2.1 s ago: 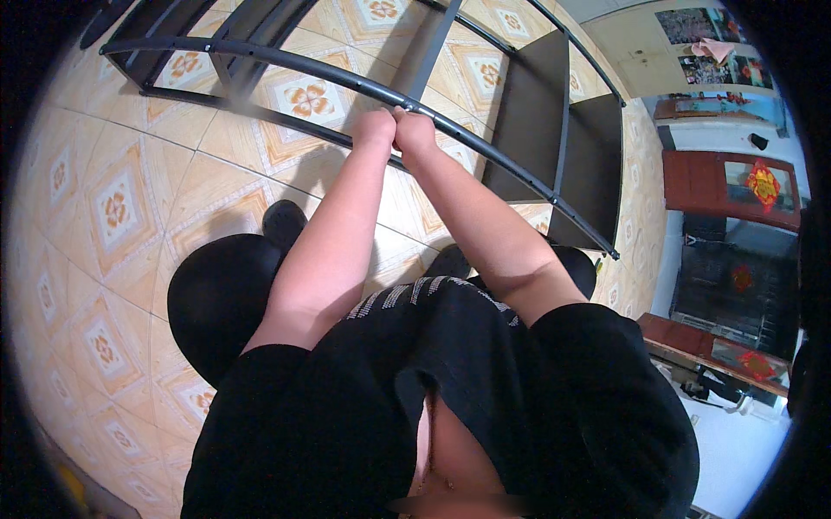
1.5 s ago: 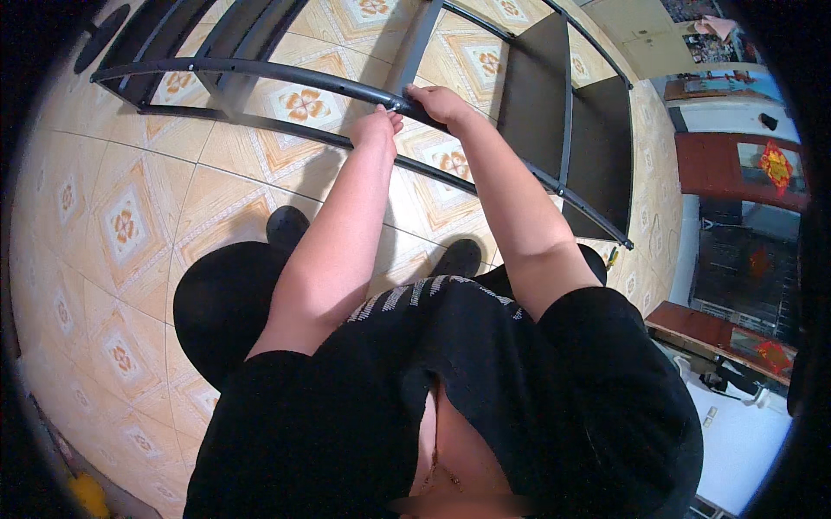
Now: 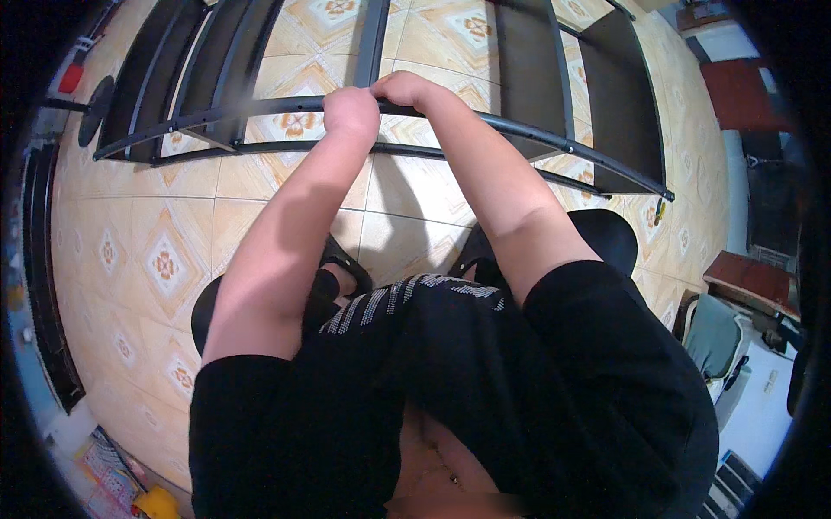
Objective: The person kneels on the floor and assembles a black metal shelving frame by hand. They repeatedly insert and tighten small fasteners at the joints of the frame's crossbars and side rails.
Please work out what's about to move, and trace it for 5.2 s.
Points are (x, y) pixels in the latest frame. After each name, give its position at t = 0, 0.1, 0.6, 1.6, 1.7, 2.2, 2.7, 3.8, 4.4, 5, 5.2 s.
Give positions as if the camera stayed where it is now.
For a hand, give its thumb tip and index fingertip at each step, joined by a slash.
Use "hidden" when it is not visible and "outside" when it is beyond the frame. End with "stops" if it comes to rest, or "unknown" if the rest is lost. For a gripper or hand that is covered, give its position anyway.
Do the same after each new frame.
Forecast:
left hand: (362, 106)/(357, 111) (362, 102)/(356, 105) (338, 100)/(356, 106) (342, 92)/(350, 98) (347, 92)/(353, 100) (339, 123)/(327, 120) (314, 127)/(308, 124) (246, 162)/(246, 171) (237, 322)/(253, 301) (278, 356)/(281, 354) (317, 325)/(316, 325)
right hand: (365, 97)/(368, 100) (359, 95)/(366, 96) (340, 97)/(354, 96) (337, 101)/(342, 103) (333, 98)/(340, 99) (331, 97)/(343, 94) (335, 93)/(349, 98) (363, 114)/(376, 97) (277, 349)/(246, 340) (443, 267)/(446, 266) (416, 283)/(419, 284)

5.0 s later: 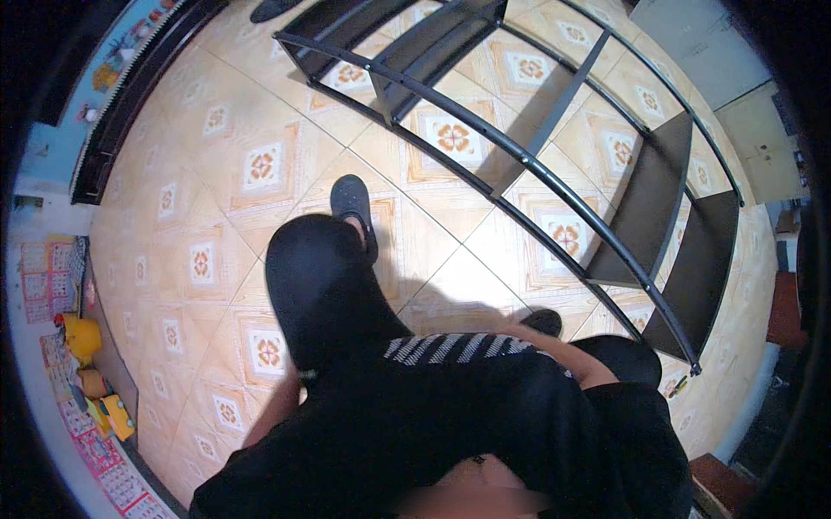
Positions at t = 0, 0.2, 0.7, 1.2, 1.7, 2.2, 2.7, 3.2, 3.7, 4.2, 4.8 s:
small metal nut: hidden hidden hidden hidden (429, 214) (367, 97) (380, 82) (381, 83) (378, 76) (380, 79) (385, 79)
left hand: (312, 307)/(314, 308) (355, 310)/(352, 309) (352, 284)/(347, 284) (333, 263)/(329, 262) (288, 167)/(291, 171) (301, 55)/(315, 42) (372, 79)/(380, 74) (376, 84)/(382, 78) stops
right hand: (491, 331)/(493, 331) (460, 330)/(461, 333) (424, 307)/(423, 311) (399, 297)/(397, 301) (427, 220)/(429, 224) (368, 98)/(371, 96) (379, 87)/(382, 86) (382, 87)/(384, 86) (380, 81)/(384, 79) (380, 82)/(386, 81) (383, 81)/(392, 82)

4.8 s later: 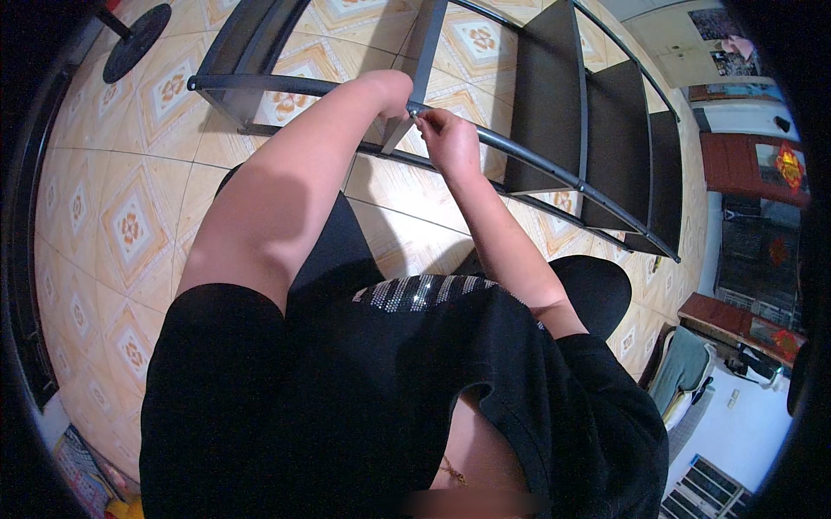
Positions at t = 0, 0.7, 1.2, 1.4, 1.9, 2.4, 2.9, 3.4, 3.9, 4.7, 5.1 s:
small metal nut: (415, 117) (413, 130) (417, 146) (416, 149) (434, 140) (436, 87) (413, 100) stops
left hand: (398, 119)/(393, 107) (408, 121)/(418, 126) (398, 121)/(396, 123) (399, 122)/(394, 122) (398, 121)/(391, 117) (399, 120)/(394, 124) stops
right hand: (419, 121)/(424, 119) (414, 135)/(422, 132) (420, 150)/(430, 151) (420, 152)/(430, 154) (437, 142)/(448, 144) (439, 90)/(440, 91) (411, 102)/(406, 104) (409, 105)/(405, 109) stops

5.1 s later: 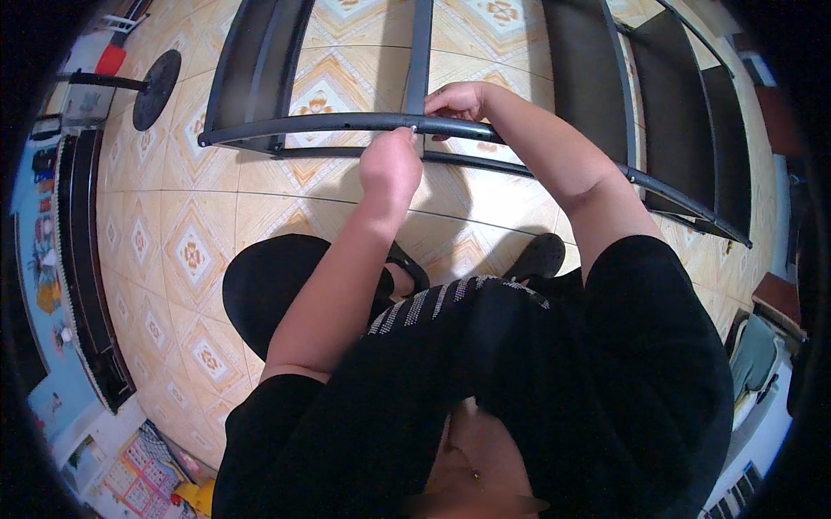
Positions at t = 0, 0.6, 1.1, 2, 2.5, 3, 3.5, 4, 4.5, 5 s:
small metal nut: (426, 109) (428, 111) (430, 114) (461, 89) (552, 163) (512, 150) (417, 120) (392, 136) (430, 122) hidden
left hand: (411, 138)/(407, 139) (412, 140)/(411, 146) (411, 144)/(412, 149) (410, 137)/(404, 140) (380, 117)/(394, 133) (411, 125)/(407, 122) (410, 130)/(406, 126) (393, 134)/(398, 149) (403, 107)/(406, 123) (416, 125)/(414, 123)
right hand: (418, 112)/(417, 119) (424, 113)/(420, 120) (424, 114)/(425, 119) (461, 91)/(469, 99) (555, 171)/(554, 173) (517, 161)/(515, 156) (435, 138)/(439, 136) (399, 136)/(405, 146) (431, 126)/(436, 123) (440, 121)/(442, 119)

